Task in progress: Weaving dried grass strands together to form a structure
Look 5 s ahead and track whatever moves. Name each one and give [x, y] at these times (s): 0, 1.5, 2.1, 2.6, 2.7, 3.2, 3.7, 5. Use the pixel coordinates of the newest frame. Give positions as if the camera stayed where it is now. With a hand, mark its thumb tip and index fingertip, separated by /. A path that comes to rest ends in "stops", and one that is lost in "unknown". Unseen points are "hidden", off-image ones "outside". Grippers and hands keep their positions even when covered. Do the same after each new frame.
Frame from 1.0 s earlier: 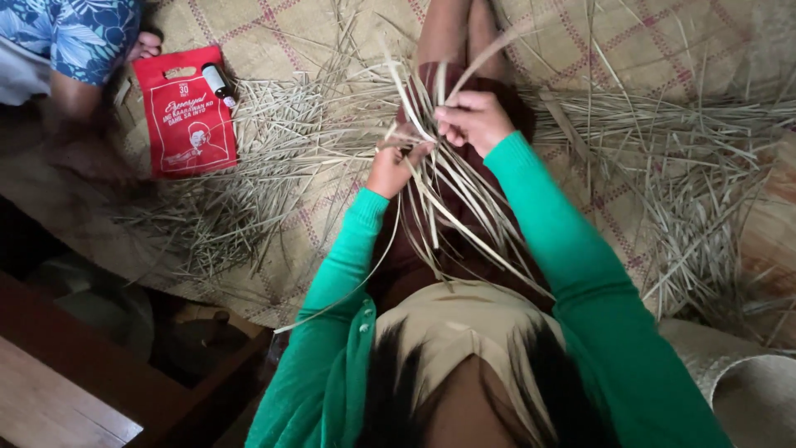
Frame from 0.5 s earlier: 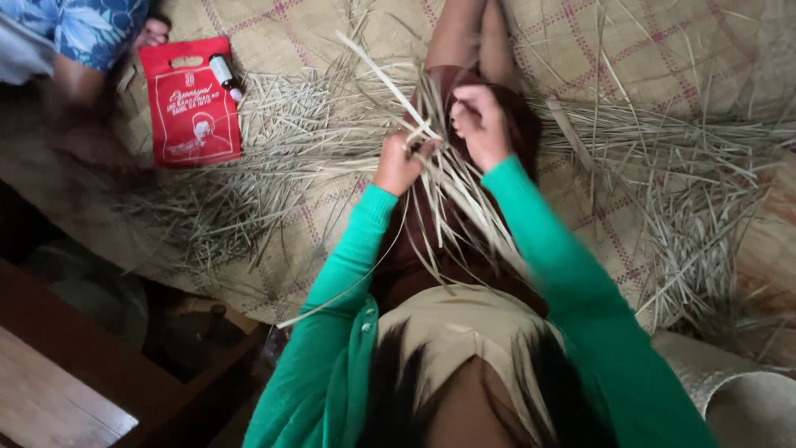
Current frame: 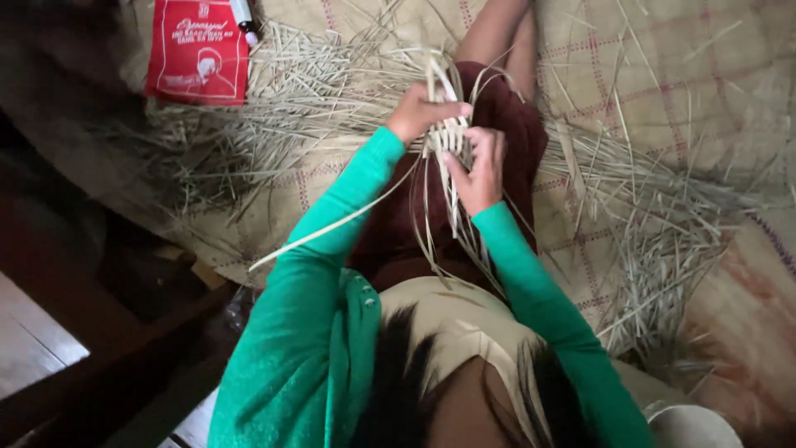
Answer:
partly woven bundle of dried grass strands: [448, 137] [444, 144] [453, 141] [455, 142] [455, 143] [455, 144] [454, 146] [453, 152]
left hand: [463, 112]/[455, 112] [428, 137]/[425, 135] [444, 141]/[441, 139] [447, 144]/[445, 142] [443, 143]/[442, 142] [444, 143]/[442, 141] [445, 143]/[445, 139] [451, 146]/[448, 133]
right hand: [446, 155]/[466, 134] [452, 136]/[452, 123] [448, 123]/[444, 126] [455, 124]/[451, 122] [455, 124]/[454, 118] [463, 132]/[463, 122] [460, 133]/[466, 134] [456, 145]/[458, 143]

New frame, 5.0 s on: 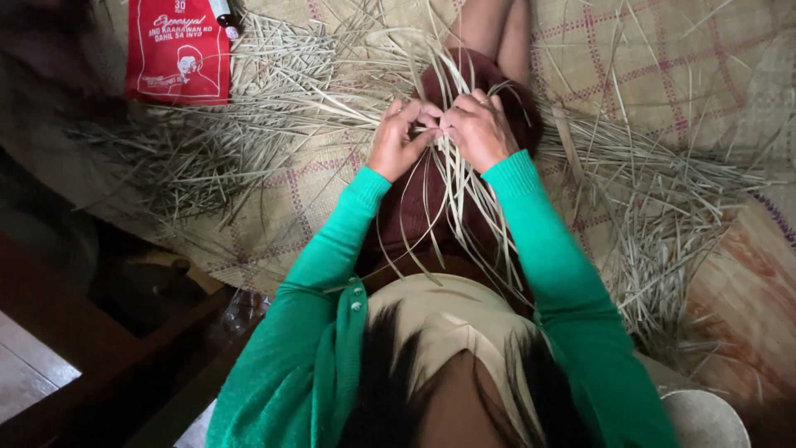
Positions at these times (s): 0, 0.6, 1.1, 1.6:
right hand: [446, 132]/[448, 130] [466, 117]/[467, 113] [461, 127]/[465, 122] [452, 117]/[453, 108]

